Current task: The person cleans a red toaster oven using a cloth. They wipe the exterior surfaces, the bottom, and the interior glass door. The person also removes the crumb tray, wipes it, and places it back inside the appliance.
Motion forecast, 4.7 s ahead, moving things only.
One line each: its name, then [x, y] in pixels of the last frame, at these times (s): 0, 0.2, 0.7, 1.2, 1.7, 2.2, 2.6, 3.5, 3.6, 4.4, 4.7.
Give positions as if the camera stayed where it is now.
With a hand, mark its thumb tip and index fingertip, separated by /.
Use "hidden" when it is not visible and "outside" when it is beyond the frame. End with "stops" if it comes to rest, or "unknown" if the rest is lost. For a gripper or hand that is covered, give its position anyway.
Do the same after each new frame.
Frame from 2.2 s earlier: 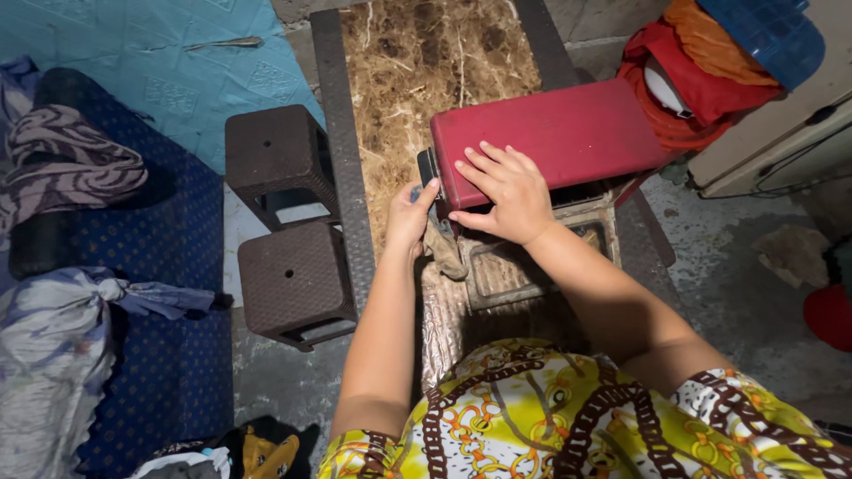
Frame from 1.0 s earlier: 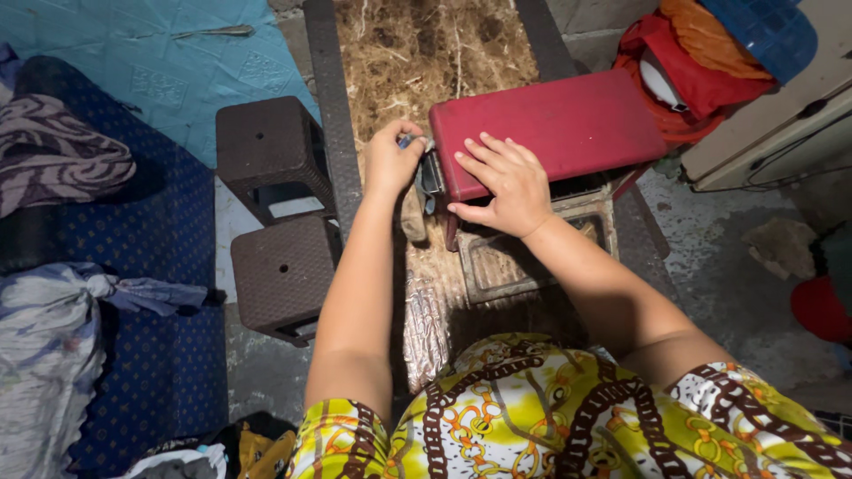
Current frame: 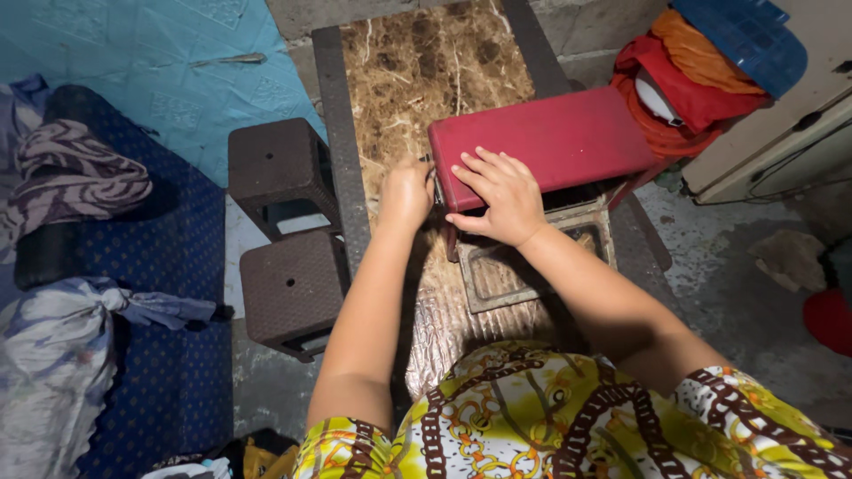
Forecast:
red toaster oven: [541, 154] [547, 160] [560, 155] [547, 173] [541, 172] [541, 171] [543, 177] [462, 189] [463, 189] [478, 196] [488, 177]
beige and multicolored cloth: [433, 184] [434, 194] [443, 240] [451, 282] [458, 319] [462, 329] [460, 301] [413, 254] [419, 261] [461, 302] [418, 280]
left hand: [430, 175]/[433, 163] [433, 190]/[436, 178] [471, 224]/[425, 184] [464, 251]/[438, 230] [468, 282]/[438, 255] [458, 275]/[427, 249] [452, 259]/[425, 224] [387, 198]/[368, 190] [391, 206]/[375, 196] [446, 231]/[418, 209] [418, 189]/[418, 204]
right hand: [451, 216]/[457, 167] [452, 219]/[459, 169] [519, 195]/[539, 153] [600, 255]/[593, 253] [595, 255]/[587, 265] [612, 252]/[607, 236] [600, 222]/[636, 182] [532, 300]/[529, 276] [542, 286]/[545, 260] [557, 242]/[533, 251] [512, 270]/[491, 278]

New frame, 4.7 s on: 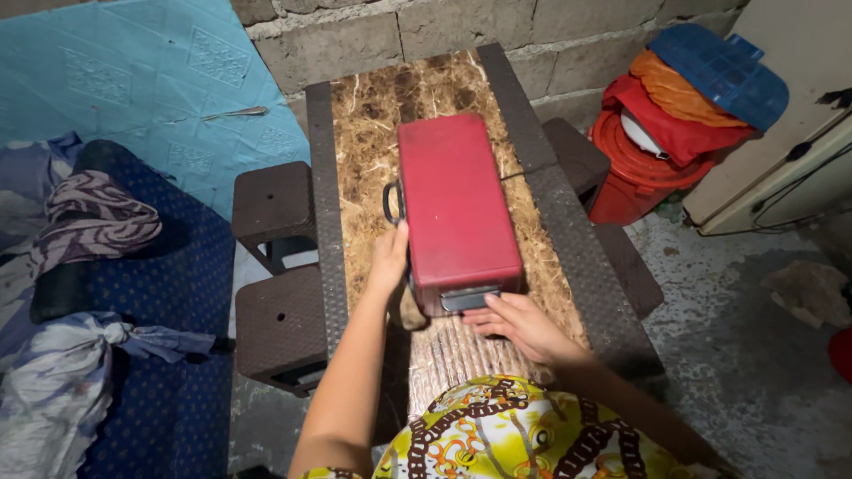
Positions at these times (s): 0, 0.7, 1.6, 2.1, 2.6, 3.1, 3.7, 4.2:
red toaster oven: [457, 210] [419, 208] [429, 209] [423, 217] [423, 217] [431, 208] [433, 201] [432, 199]
beige and multicolored cloth: [407, 309] [420, 362] [428, 365] [445, 377] [478, 369] [505, 292] [496, 281] [499, 280]
left hand: [405, 223]/[408, 238] [412, 296]/[405, 288] [424, 310]/[430, 293] [444, 335]/[446, 316] [461, 340]/[456, 325] [452, 281]/[434, 251] stops
right hand: [492, 298]/[473, 306] [445, 300]/[427, 305] [457, 300]/[438, 305] [458, 318]/[440, 319] [473, 356]/[465, 339] [492, 259]/[485, 243] [483, 253]/[484, 243] [482, 242]/[485, 239]

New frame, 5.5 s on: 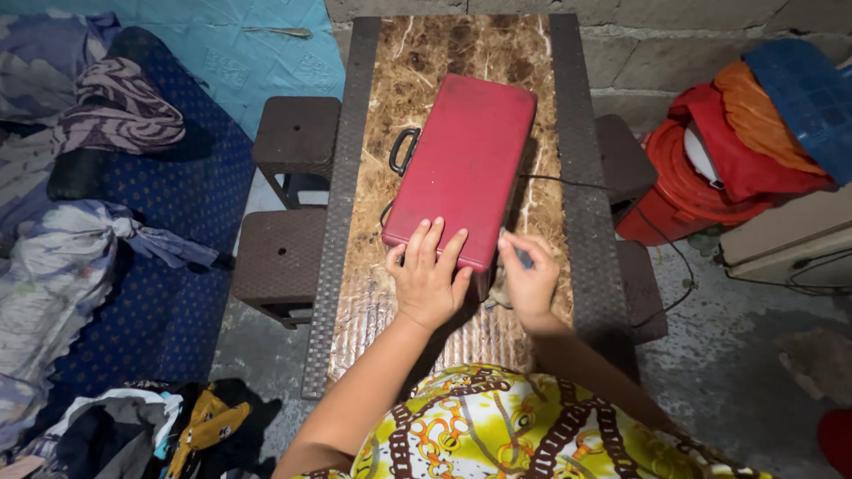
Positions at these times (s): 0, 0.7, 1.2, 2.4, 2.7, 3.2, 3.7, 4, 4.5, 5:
red toaster oven: [461, 176] [462, 173] [457, 173] [462, 172] [463, 175] [462, 176] [460, 181] [464, 185] [457, 180] [431, 194]
beige and multicolored cloth: [506, 277] [536, 162] [529, 169] [537, 163] [545, 186] [558, 220] [535, 241] [533, 250] [500, 278] [507, 269]
left hand: [468, 266]/[461, 231] [471, 265]/[464, 232] [471, 265]/[463, 232] [471, 267]/[464, 234] [471, 269]/[464, 235] [469, 267]/[462, 233] [477, 275]/[458, 237] [450, 210]/[398, 162] [432, 209]/[410, 189] [351, 221]/[354, 215]
right hand: [502, 241]/[507, 236] [505, 84]/[513, 79] [527, 85]/[534, 91] [522, 97]/[524, 97] [539, 110]/[538, 92] [519, 250]/[532, 209] [517, 267]/[527, 244] [534, 276]/[530, 253] [506, 229]/[499, 228] [485, 248]/[511, 219]

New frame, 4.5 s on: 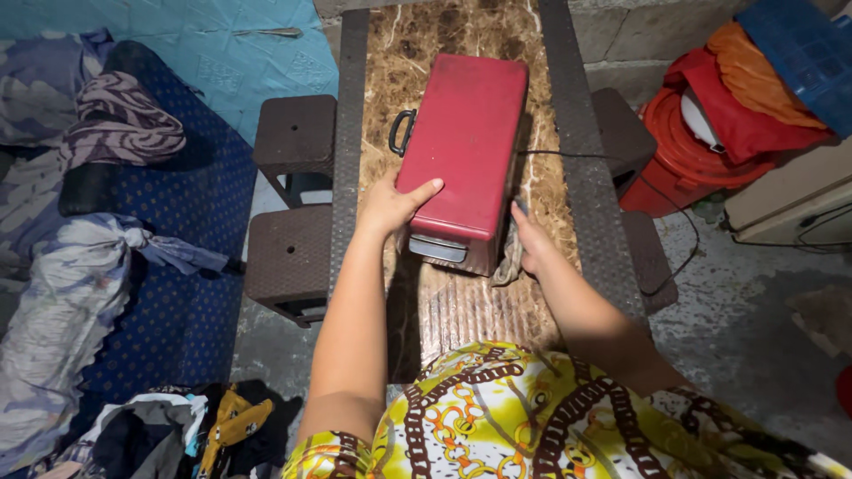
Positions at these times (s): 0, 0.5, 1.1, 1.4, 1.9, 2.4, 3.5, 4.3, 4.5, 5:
red toaster oven: [461, 157] [436, 172] [438, 157] [430, 163] [431, 164] [452, 178] [462, 206] [449, 188] [450, 191] [441, 197]
beige and multicolored cloth: [510, 253] [517, 241] [451, 210] [463, 136] [462, 276] [547, 149] [475, 204] [455, 203] [453, 210] [439, 102]
left hand: [439, 185]/[415, 168] [360, 203]/[362, 200] [374, 195]/[355, 187] [369, 197]/[352, 184] [363, 201]/[351, 185] [396, 245]/[416, 235] [411, 286]/[436, 291] [344, 243]/[334, 227] [368, 226]/[367, 213] [366, 227]/[369, 212]
right hand: [512, 203]/[506, 204] [493, 221]/[517, 191] [445, 263]/[428, 211] [454, 166]/[472, 120] [507, 185]/[467, 190] [524, 197]/[541, 168] [402, 243]/[421, 180] [418, 232]/[392, 208] [416, 243]/[394, 236] [463, 105]/[457, 101]

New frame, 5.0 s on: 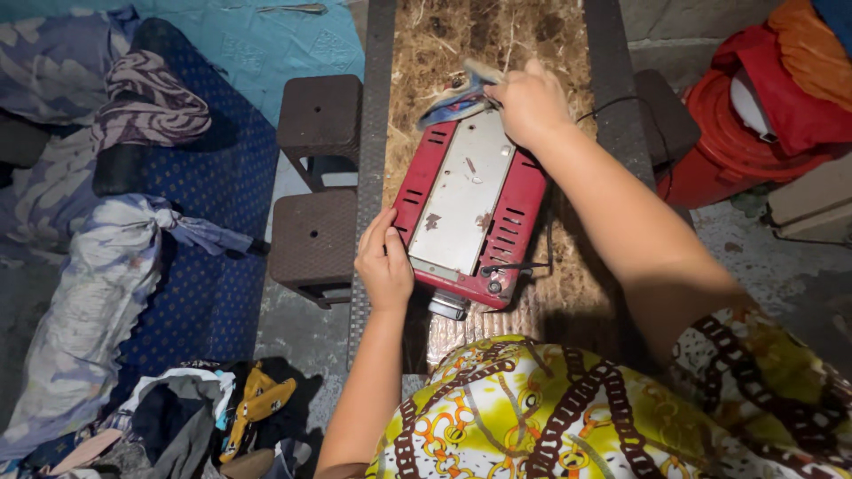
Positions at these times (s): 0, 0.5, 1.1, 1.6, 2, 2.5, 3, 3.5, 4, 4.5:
beige and multicolored cloth: [469, 93] [458, 260] [544, 131] [496, 227] [540, 134] [507, 214] [547, 117] [501, 235] [663, 168] [603, 210]
right hand: [495, 97]/[488, 92] [465, 293]/[442, 284] [533, 146]/[536, 124] [508, 256]/[495, 246] [545, 164]/[540, 138] [518, 237]/[508, 224] [549, 137]/[546, 123] [518, 260]/[507, 257] [723, 174]/[742, 129] [639, 206]/[606, 188]

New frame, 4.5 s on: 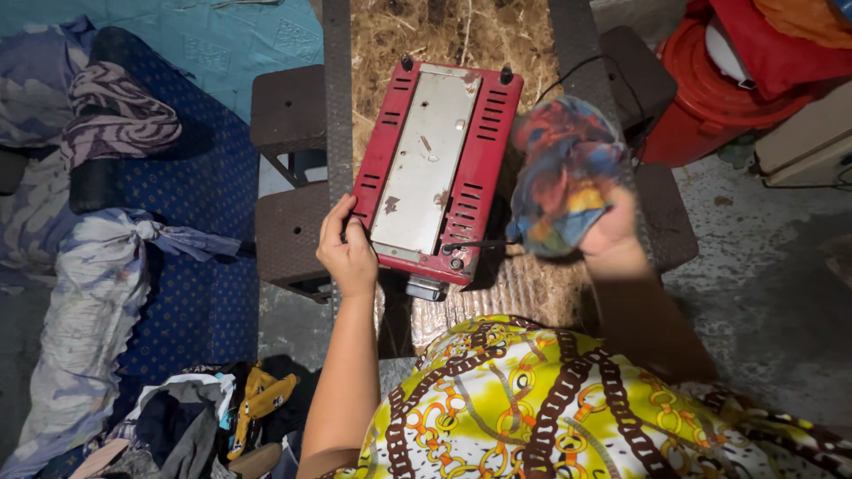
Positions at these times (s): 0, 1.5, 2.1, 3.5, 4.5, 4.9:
red toaster oven: [434, 173] [425, 159] [413, 151] stops
beige and multicolored cloth: [564, 173] [509, 146] [488, 84] [685, 95] [437, 143] [446, 91]
left hand: [349, 221]/[351, 200] [350, 219]/[351, 194] [349, 219]/[348, 195] [333, 210]/[336, 185] stops
right hand: [598, 166]/[565, 151] [505, 144]/[481, 145] [471, 131]/[485, 83] [732, 86]/[697, 85] [437, 166]/[422, 142] [455, 115]/[446, 71]

